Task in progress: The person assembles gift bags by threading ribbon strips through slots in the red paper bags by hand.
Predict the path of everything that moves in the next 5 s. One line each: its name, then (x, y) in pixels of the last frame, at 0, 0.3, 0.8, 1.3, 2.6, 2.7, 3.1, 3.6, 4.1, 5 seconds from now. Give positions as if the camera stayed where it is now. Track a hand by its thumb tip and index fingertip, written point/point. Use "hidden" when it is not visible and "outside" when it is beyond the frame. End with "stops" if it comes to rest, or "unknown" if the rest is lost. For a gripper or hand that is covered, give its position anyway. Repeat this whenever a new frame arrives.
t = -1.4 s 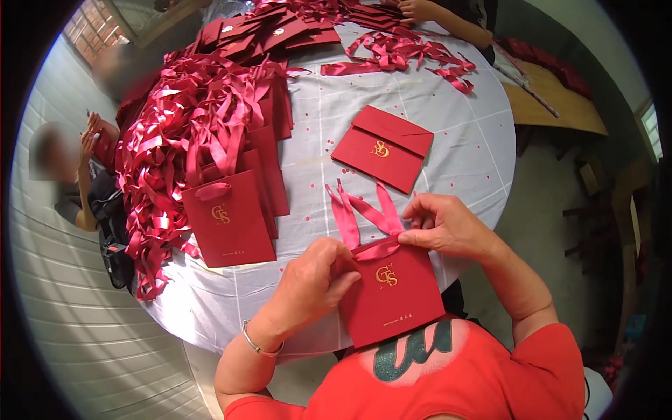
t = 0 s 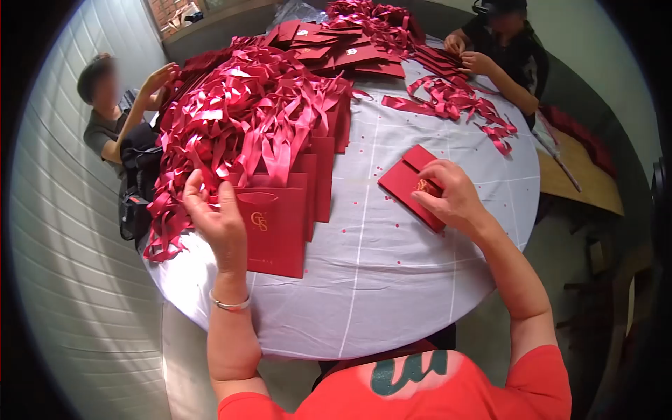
folded red paper bag: (418, 187) (422, 184) (425, 184) (428, 182) (428, 178) (429, 176) (420, 187) (399, 209) (398, 224) (405, 202)
left hand: (223, 182)/(200, 170) (313, 218)/(230, 170) (297, 205)/(236, 163) (330, 218)/(289, 164) (405, 258)/(410, 230) (402, 249)/(406, 225) (406, 234)/(407, 205) (390, 239)/(397, 219) (378, 246)/(397, 222) (379, 213)/(374, 216)
right hand: (417, 193)/(425, 177) (421, 212)/(431, 183) (423, 233)/(432, 182) (427, 219)/(430, 187) (446, 179)/(456, 173) (451, 175)/(458, 170) (446, 180)/(450, 175) (431, 202)/(430, 181) (422, 230)/(420, 167) (413, 213)/(443, 160)

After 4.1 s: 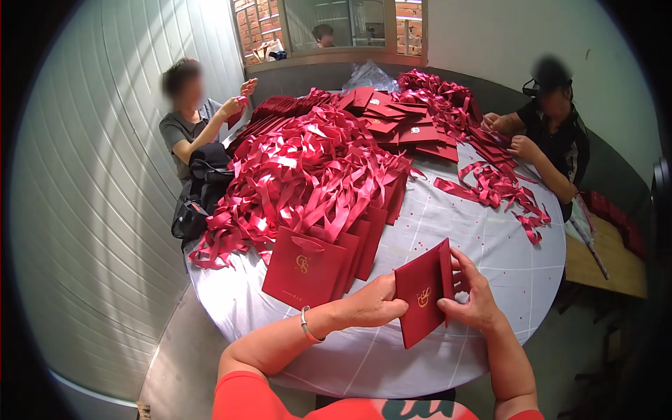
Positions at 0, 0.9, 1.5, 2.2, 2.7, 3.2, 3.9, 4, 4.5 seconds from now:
folded red paper bag: (424, 293) (435, 276) (431, 286) (420, 330) (417, 331) stops
red satin ribbon strip: (456, 189) (456, 189) (456, 189) (453, 189) (462, 193) (449, 238) (447, 260) (440, 263) (442, 267)
left hand: (403, 307)/(423, 291) (411, 281)/(406, 283) (401, 278)/(396, 270) (404, 307)/(399, 297) (403, 305)/(396, 298) (407, 305)/(399, 297) (417, 311)/(409, 289) (416, 311)/(412, 293) (418, 306)/(411, 299)
right hand: (442, 302)/(453, 248) (439, 287)/(474, 245) (464, 265)/(470, 257) (462, 197)/(463, 190) (462, 187)/(466, 190) (451, 248)/(447, 230) (441, 283)/(441, 261) (427, 291)/(425, 271) (428, 298)/(428, 272)

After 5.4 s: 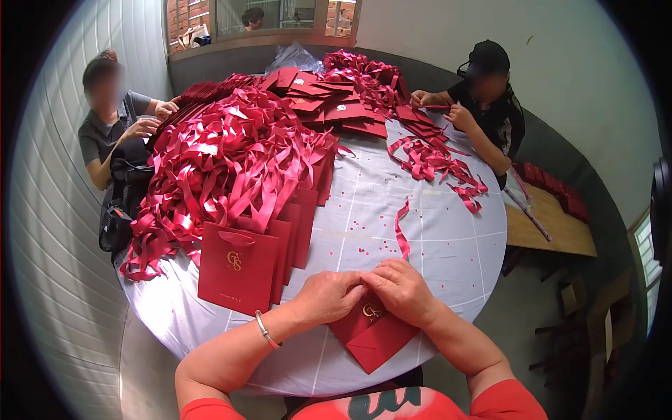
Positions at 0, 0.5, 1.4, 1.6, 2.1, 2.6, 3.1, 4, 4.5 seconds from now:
folded red paper bag: (374, 322) (373, 322) (368, 329) (368, 328) (366, 329) (367, 331) (366, 334) (360, 362) (365, 363)
red satin ribbon strip: (402, 237) (460, 234) (445, 271) (448, 270) (446, 273) (448, 275) (448, 281) (409, 328) (427, 327)
left hand: (364, 288)/(360, 283) (361, 302)/(352, 286) (366, 296)/(369, 293) (366, 300)/(371, 295) (365, 299)/(370, 294) (366, 301)/(370, 295) (364, 301)/(367, 296) (389, 332)/(383, 319) (388, 337)/(385, 327)
right hand: (376, 289)/(363, 272) (515, 176)/(509, 165) (375, 280)/(371, 273) (385, 266)/(382, 260) (384, 294)/(383, 288) (384, 300)/(383, 295) (373, 298)/(376, 293) (387, 323)/(369, 321) (382, 328)/(374, 316)

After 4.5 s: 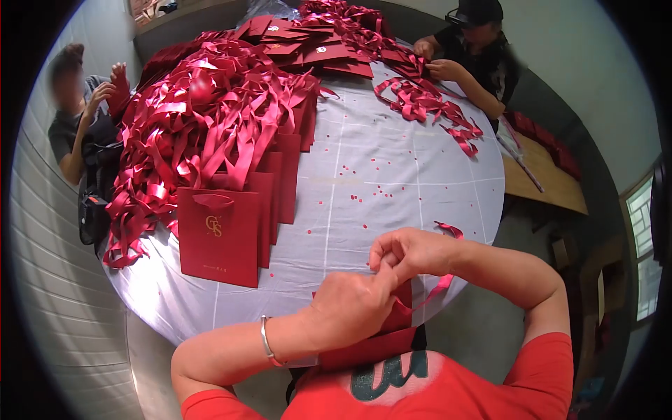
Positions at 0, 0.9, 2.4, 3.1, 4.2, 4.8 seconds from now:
folded red paper bag: (370, 328) (371, 311) (395, 300) (372, 311) (374, 308) (379, 306)
red satin ribbon strip: (439, 287) (398, 263) (391, 258) (398, 263) (425, 246) (375, 233)
left hand: (392, 296)/(388, 285) (380, 273)/(373, 264) (380, 269)/(384, 263) (374, 267)/(368, 258) (379, 267)/(371, 258) (372, 265)/(368, 248)
right hand: (384, 286)/(374, 272) (406, 223)/(403, 222) (366, 214)/(373, 213) (420, 270)/(426, 259) (488, 212)/(471, 214) (384, 264)/(380, 254)

